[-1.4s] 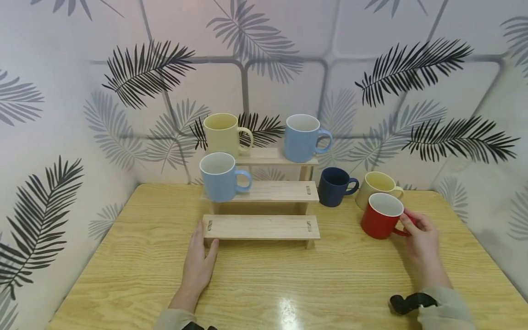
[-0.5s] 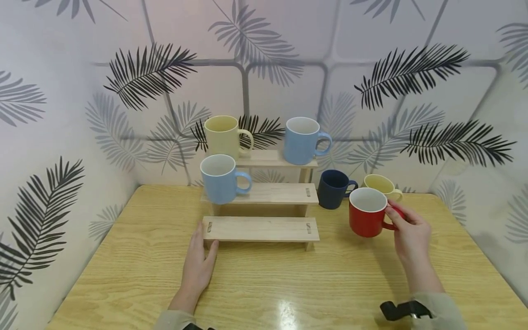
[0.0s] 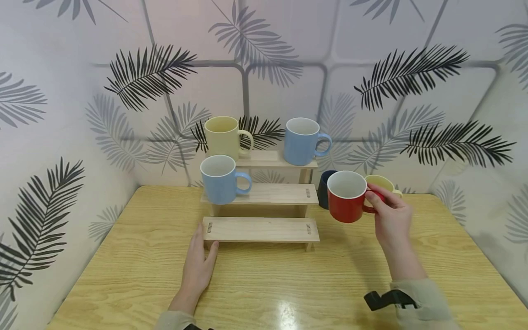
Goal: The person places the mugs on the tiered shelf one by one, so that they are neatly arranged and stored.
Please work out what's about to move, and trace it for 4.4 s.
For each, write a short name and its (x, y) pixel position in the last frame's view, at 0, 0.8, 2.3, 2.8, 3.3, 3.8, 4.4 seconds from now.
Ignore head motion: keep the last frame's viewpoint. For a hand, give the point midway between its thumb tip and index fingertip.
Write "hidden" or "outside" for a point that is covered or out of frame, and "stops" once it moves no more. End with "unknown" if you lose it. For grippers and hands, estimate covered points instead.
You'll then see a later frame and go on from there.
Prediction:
red mug: (346, 196) (306, 178) stops
dark blue mug: (323, 189) (323, 189) (323, 189) (323, 189) (323, 189) (323, 189) (338, 186)
right hand: (360, 186) (320, 167) (322, 171) (323, 172) (343, 170) (345, 179) (343, 178)

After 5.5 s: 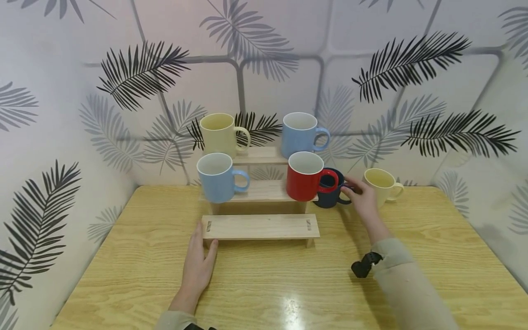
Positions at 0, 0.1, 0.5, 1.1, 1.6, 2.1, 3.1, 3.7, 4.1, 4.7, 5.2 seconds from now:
dark blue mug: (328, 188) (328, 188) (328, 188) (330, 194) (342, 206) (352, 218) (277, 217) (227, 216) (218, 216) stops
right hand: (337, 180) (338, 181) (338, 182) (339, 187) (352, 195) (365, 206) (294, 201) (246, 200) (238, 201) (236, 203) (240, 205)

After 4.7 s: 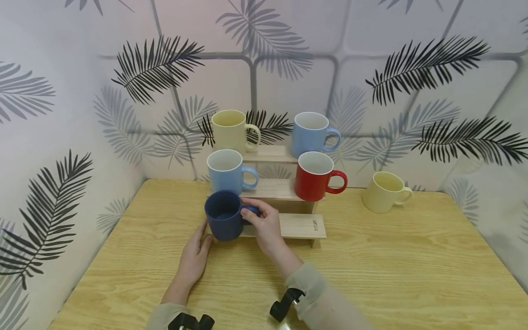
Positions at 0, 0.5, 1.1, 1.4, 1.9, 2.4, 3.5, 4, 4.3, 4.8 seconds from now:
pale yellow mug: (384, 192) (384, 192) (384, 192) (384, 192) (384, 192) (383, 192) (379, 192) (379, 196) (374, 202) (361, 218)
right hand: (244, 201) (248, 203) (298, 212) (345, 206) (381, 186) (393, 182) (387, 189) (382, 194) (379, 200) (369, 208)

